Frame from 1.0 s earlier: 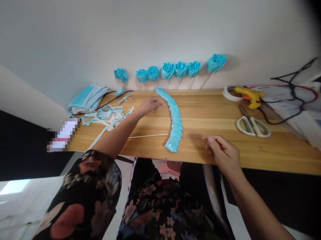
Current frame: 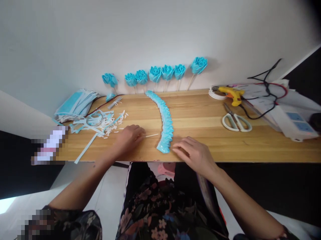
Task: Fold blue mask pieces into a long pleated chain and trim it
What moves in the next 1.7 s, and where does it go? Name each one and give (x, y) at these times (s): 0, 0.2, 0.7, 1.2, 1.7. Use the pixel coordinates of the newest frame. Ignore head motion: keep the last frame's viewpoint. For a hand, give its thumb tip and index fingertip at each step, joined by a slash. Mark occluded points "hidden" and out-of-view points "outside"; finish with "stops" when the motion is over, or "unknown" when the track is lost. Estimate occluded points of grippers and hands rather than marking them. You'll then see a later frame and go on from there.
left hand: (143, 134)/(143, 135) (148, 139)/(149, 140) (155, 144)/(159, 144) (158, 145)/(160, 146) (159, 147)/(160, 150)
right hand: (175, 148)/(174, 149) (184, 132)/(180, 132) (174, 105)/(169, 102) (172, 106)/(166, 102) (171, 106)/(165, 102)

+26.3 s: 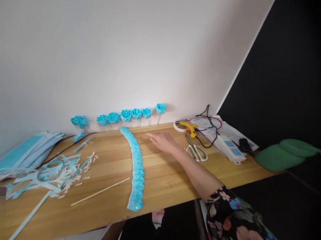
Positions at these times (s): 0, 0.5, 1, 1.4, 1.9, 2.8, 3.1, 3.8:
white-handled scissors: (195, 149) (193, 148) (192, 157) (156, 157) (147, 161) (148, 177) (143, 182) (138, 180)
right hand: (152, 139)/(147, 135) (194, 151)/(196, 147) (195, 162)/(196, 154) (164, 165)/(164, 152) (164, 180)/(155, 171) (157, 175)/(152, 171) (157, 179)/(149, 176) (159, 177)/(153, 172)

